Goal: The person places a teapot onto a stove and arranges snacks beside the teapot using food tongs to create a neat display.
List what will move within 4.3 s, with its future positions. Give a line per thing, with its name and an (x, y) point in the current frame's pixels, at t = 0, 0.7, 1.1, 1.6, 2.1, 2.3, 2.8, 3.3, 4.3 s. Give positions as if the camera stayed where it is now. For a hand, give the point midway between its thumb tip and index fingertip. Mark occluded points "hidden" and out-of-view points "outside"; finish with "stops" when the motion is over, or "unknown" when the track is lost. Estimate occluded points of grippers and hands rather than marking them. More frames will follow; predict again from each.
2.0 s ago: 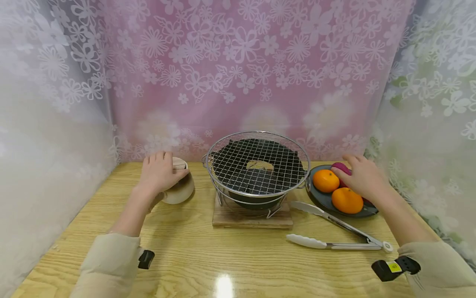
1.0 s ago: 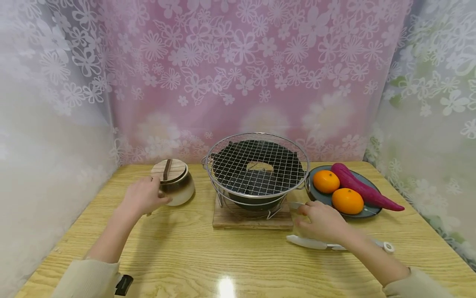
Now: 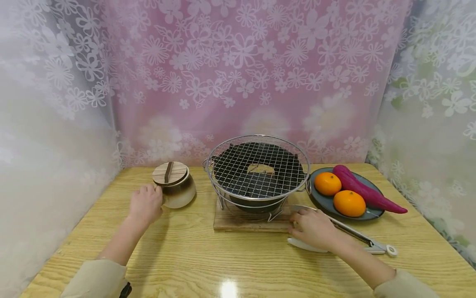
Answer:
ceramic teapot with wooden lid: (175, 185) (176, 185) (175, 184) (174, 184) (173, 184) (171, 181) (167, 175) (164, 169) (168, 149)
left hand: (162, 203) (163, 201) (163, 201) (164, 201) (163, 201) (161, 199) (155, 193) (153, 188) (154, 167)

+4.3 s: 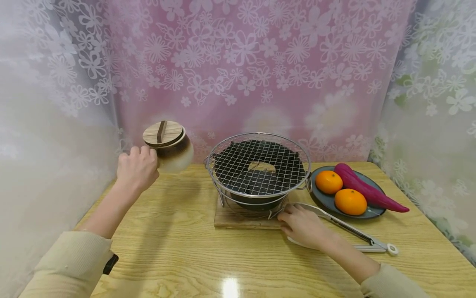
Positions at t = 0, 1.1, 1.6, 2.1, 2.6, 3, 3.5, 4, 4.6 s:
ceramic teapot with wooden lid: (169, 147) (172, 133) (175, 129) (179, 126) (185, 125) (189, 124) (195, 124) (200, 124) (205, 124)
left hand: (155, 164) (160, 152) (161, 147) (165, 144) (171, 142) (175, 141) (180, 140) (184, 139) (189, 139)

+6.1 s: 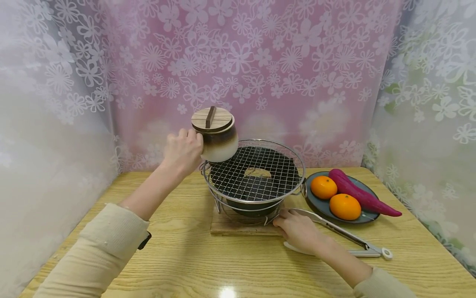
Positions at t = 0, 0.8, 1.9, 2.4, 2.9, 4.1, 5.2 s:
ceramic teapot with wooden lid: (215, 134) (222, 136) (229, 140) stops
left hand: (201, 150) (207, 152) (213, 152) (215, 152) (220, 150) (226, 147) (213, 200)

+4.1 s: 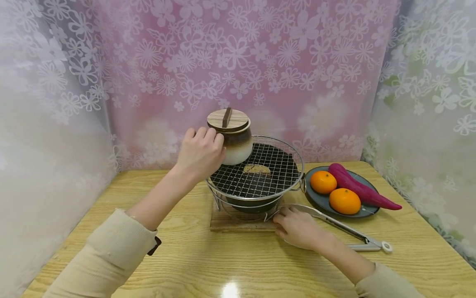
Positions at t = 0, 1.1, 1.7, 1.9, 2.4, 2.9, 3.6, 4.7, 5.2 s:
white-tipped metal tongs: (342, 234) (342, 234) (342, 234) (342, 234) (342, 234) (342, 234) (331, 234) stops
left hand: (223, 144) (212, 198) (212, 216) (214, 222) (226, 228) (229, 230) stops
right hand: (283, 227) (294, 221) (306, 217) (312, 218) (323, 220) (331, 230) (335, 237) (335, 237) (340, 237)

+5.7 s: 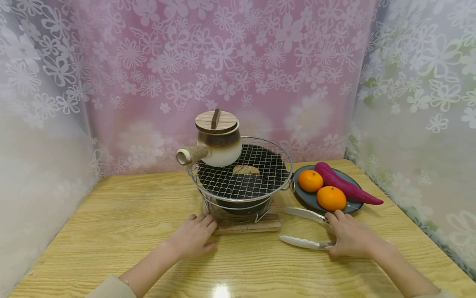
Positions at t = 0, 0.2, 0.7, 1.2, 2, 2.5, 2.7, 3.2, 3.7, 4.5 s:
white-tipped metal tongs: (327, 233) (327, 233) (330, 233) (339, 230) (354, 219) (362, 214) (364, 214) stops
right hand: (331, 234) (332, 233) (333, 234) (341, 229) (356, 220) (365, 216) (367, 216) (370, 217) stops

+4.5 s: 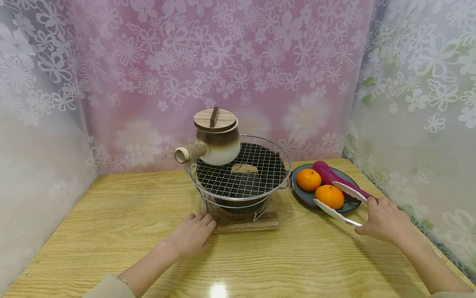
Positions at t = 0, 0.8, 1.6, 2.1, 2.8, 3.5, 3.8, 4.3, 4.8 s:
white-tipped metal tongs: (364, 214) (363, 215) (364, 211) (362, 209) (360, 207) (363, 202) (367, 199) (372, 193) (375, 187)
orange mandarin: (329, 197) (329, 197) (327, 191) (326, 189) (323, 187) (325, 181) (327, 177) (330, 170) (330, 165)
right hand: (367, 218) (365, 219) (367, 214) (364, 211) (362, 208) (364, 203) (367, 201) (372, 195) (374, 190)

